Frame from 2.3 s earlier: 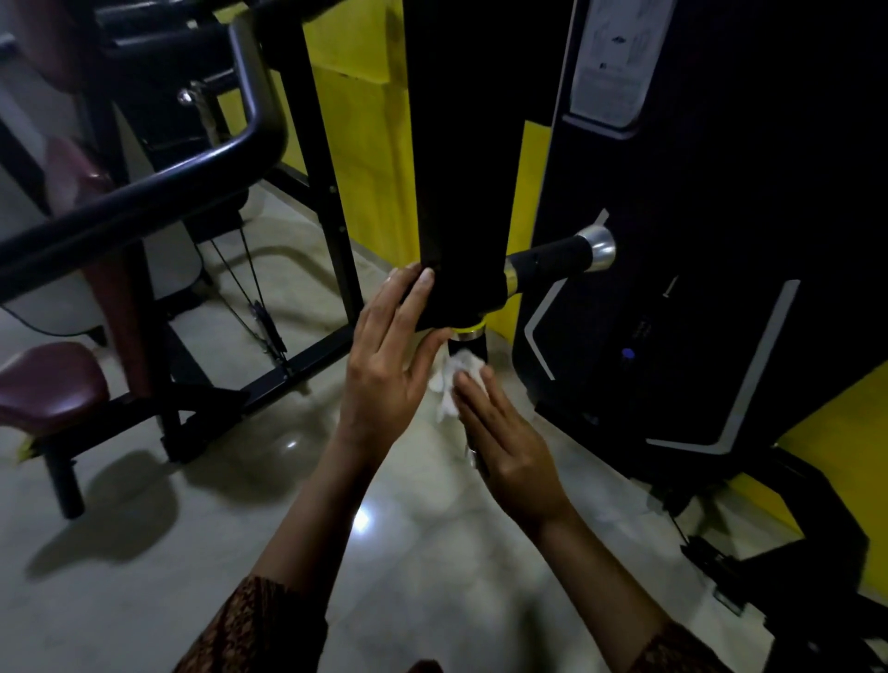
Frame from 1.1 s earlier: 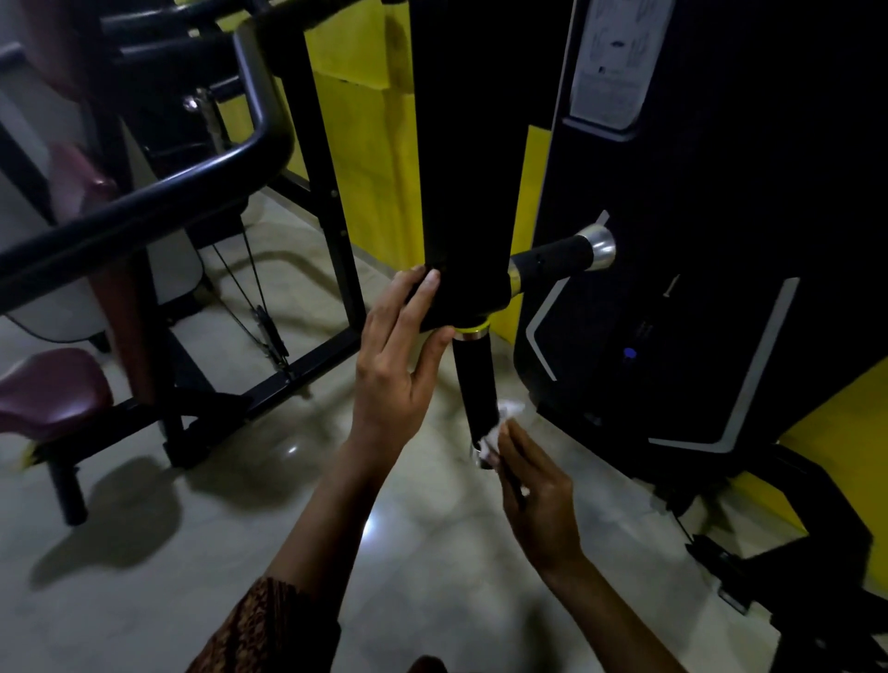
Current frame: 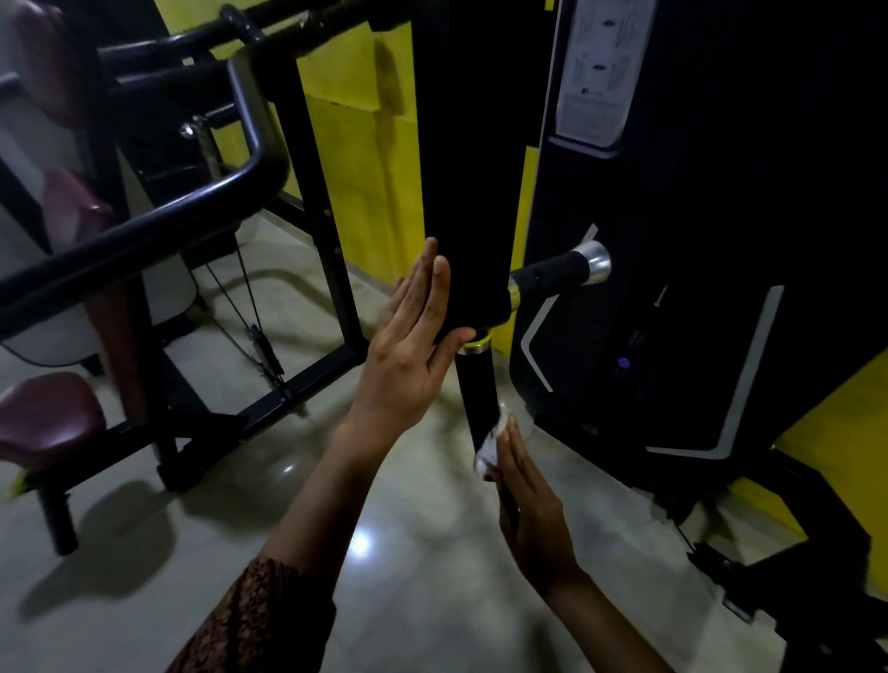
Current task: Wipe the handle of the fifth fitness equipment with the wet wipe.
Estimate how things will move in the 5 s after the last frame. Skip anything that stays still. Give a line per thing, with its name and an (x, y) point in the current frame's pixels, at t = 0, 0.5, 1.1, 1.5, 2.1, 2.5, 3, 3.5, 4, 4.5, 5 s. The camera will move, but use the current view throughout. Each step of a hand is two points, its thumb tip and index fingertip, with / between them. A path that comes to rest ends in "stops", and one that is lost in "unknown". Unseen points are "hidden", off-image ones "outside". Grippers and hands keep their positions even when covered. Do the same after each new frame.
white wet wipe: (490, 447) (487, 445) (498, 463) (488, 417) (499, 436) (487, 394) (498, 354) (509, 311) (520, 271) (554, 270) (540, 290)
left hand: (468, 320)/(439, 251) (468, 318)/(442, 252) (468, 319)/(441, 252) (470, 320)/(430, 252) (468, 322)/(432, 255) (473, 321)/(438, 253) (500, 257)/(445, 161) (496, 259)/(445, 167) (493, 258)/(441, 170) (498, 258)/(447, 170) (499, 256)/(448, 168)
right hand: (501, 466)/(512, 414) (495, 486)/(471, 451) (514, 484)/(486, 455) (479, 438)/(486, 393) (497, 435)/(483, 440) (478, 421)/(492, 381) (542, 311)/(513, 255) (536, 314)/(494, 267) (569, 317)/(543, 266) (574, 313)/(570, 256) (553, 356)/(546, 290)

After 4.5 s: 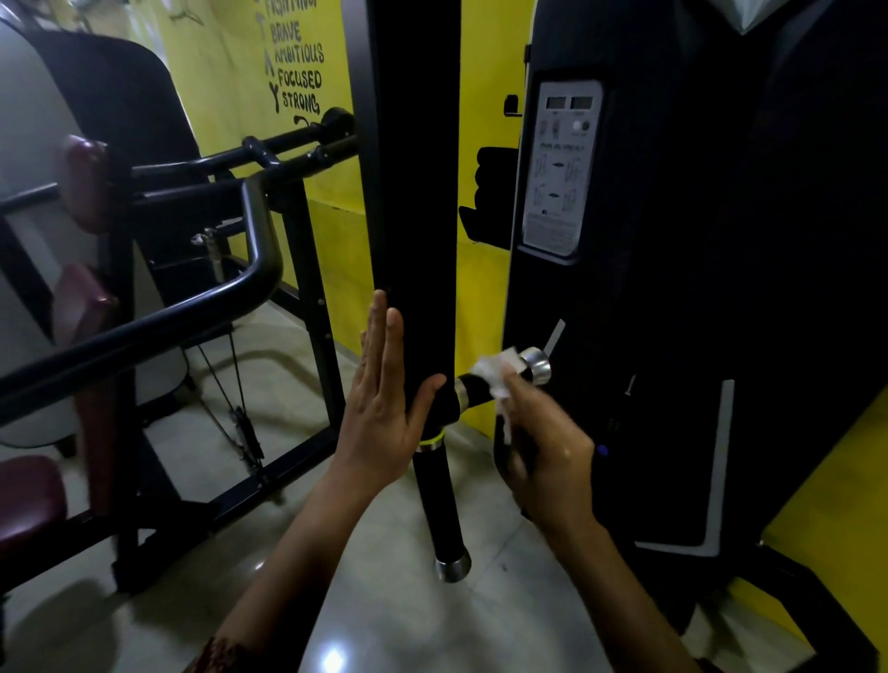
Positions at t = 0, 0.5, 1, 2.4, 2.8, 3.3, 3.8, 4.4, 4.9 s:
white wet wipe: (497, 375) (489, 390) (480, 371) (572, 403) (480, 371) (552, 379) (524, 412) (512, 395) (508, 355)
right hand: (517, 413)/(508, 363) (504, 451)/(493, 391) (519, 405)/(485, 364) (566, 441)/(575, 400) (507, 442)/(490, 372) (541, 406)/(562, 375) (509, 422)/(505, 403) (509, 422)/(509, 389) (552, 393)/(520, 349)

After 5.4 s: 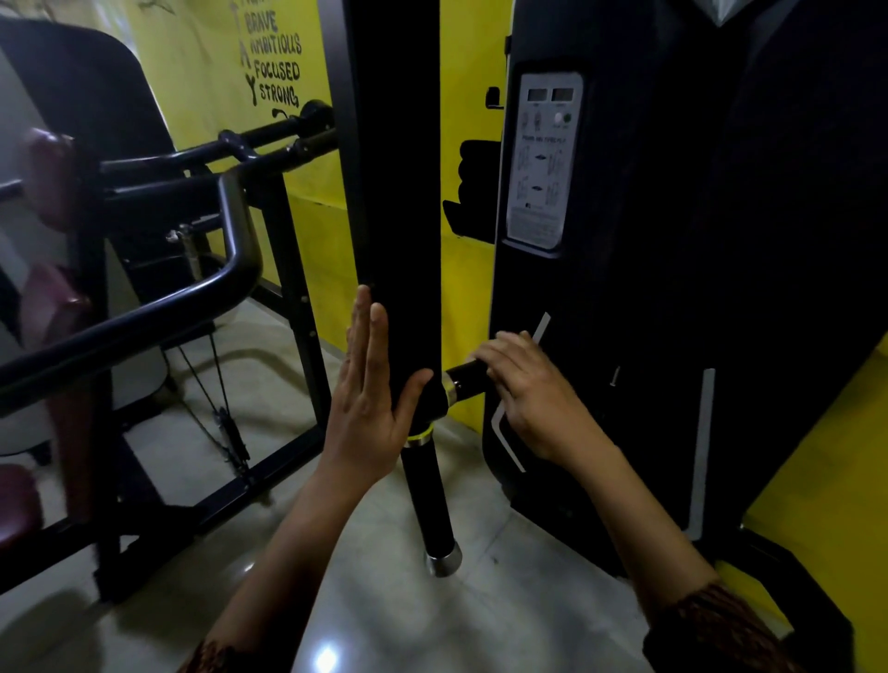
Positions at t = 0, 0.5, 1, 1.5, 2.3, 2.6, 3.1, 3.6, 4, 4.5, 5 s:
white wet wipe: (508, 349) (523, 350) (481, 369) (448, 418) (411, 464) (441, 548) (438, 551) (438, 534) (411, 433) (434, 477) (441, 510)
left hand: (426, 363)/(374, 299) (426, 362)/(374, 299) (426, 362)/(373, 299) (414, 373)/(365, 307) (388, 436)/(367, 384) (383, 428)/(370, 385) stops
right hand: (496, 372)/(482, 355) (528, 386)/(526, 336) (485, 401)/(473, 344) (484, 474)/(451, 416) (420, 491)/(428, 445) (465, 569)/(457, 526) (465, 578)/(442, 538) (441, 537)/(448, 495) (407, 488)/(400, 445) (447, 501)/(448, 458) (460, 539)/(451, 498)

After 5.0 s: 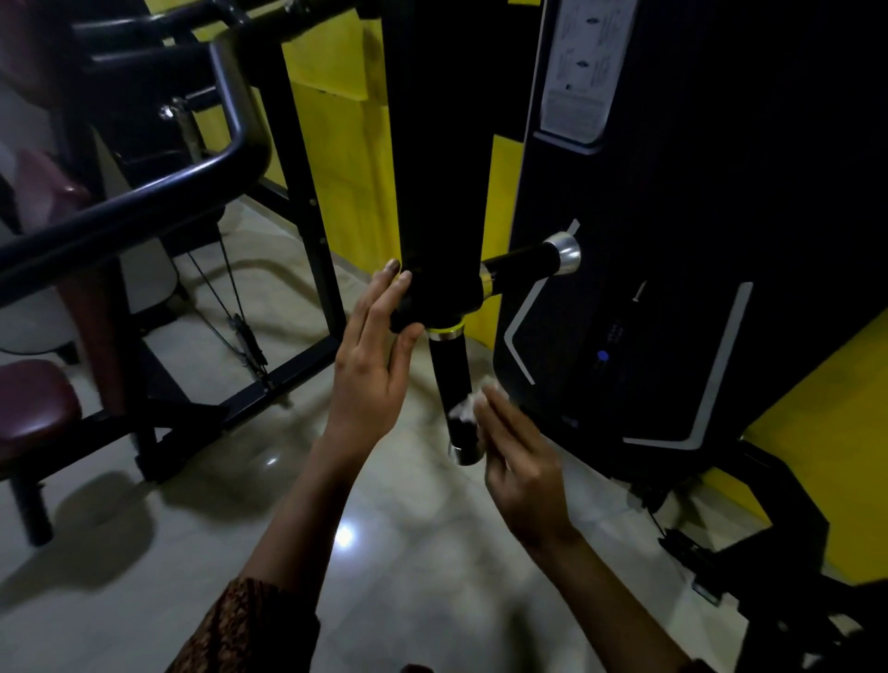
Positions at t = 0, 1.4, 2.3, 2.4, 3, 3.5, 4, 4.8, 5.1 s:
white wet wipe: (472, 404) (466, 374) (441, 435) (436, 418) (435, 397) (440, 443) (438, 454) (444, 371) (450, 439)
left hand: (415, 322)/(404, 274) (396, 270)/(430, 209) (378, 283)/(428, 205) (379, 283)/(428, 206) (389, 305)/(424, 254) (389, 301)/(426, 263) (383, 323)/(409, 279) stops
right hand: (491, 431)/(483, 393) (458, 409)/(469, 368) (428, 444)/(447, 429) (436, 427)/(445, 403) (409, 415)/(433, 401) (430, 452)/(443, 426) (422, 471)/(434, 444) (432, 374)/(480, 366) (454, 451)/(471, 430)

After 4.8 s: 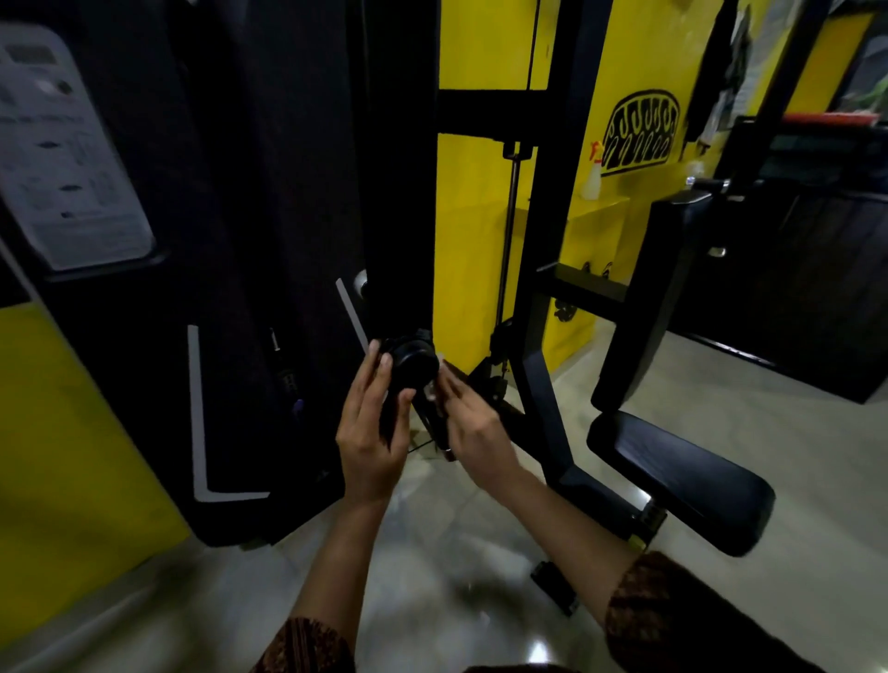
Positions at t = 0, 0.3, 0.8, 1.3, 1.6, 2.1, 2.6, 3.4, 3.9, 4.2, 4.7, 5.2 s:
white wet wipe: (437, 390) (465, 429) (525, 441) (846, 457) outside outside outside (796, 218) (738, 188) (709, 174) (707, 178) (699, 195)
left hand: (405, 388)/(381, 355) (408, 387)/(376, 352) (457, 448)/(453, 437) (724, 454)/(700, 433) (884, 435)/(852, 413) outside/(881, 377) (861, 297)/(837, 286) (772, 236)/(755, 230) (711, 200)/(700, 194) (687, 183)/(681, 170) (692, 181)/(690, 174) (687, 183)/(685, 176)
right hand: (448, 389)/(444, 362) (483, 421)/(463, 410) (544, 459)/(524, 438) (867, 454)/(849, 451) outside outside outside (805, 221)/(796, 218) (744, 195)/(740, 187) (713, 190)/(713, 175) (708, 188)/(704, 179) (708, 204)/(701, 196)

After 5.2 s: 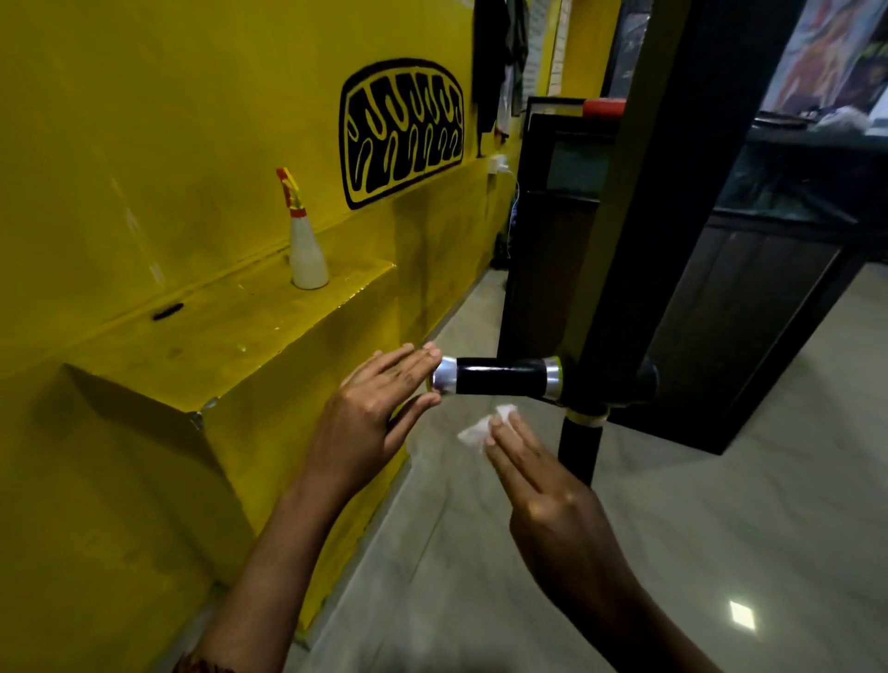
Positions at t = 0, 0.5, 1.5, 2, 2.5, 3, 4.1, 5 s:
white wet wipe: (486, 429) (492, 401) (532, 383) (514, 356) (448, 372) (466, 359) (517, 356) (484, 367)
right hand: (519, 474)/(493, 429) (521, 424)/(505, 391) (551, 454)/(536, 404) (515, 416)/(497, 373) (479, 435)/(462, 386) (504, 404)/(476, 364) (549, 422)/(539, 367) (509, 410)/(493, 374)

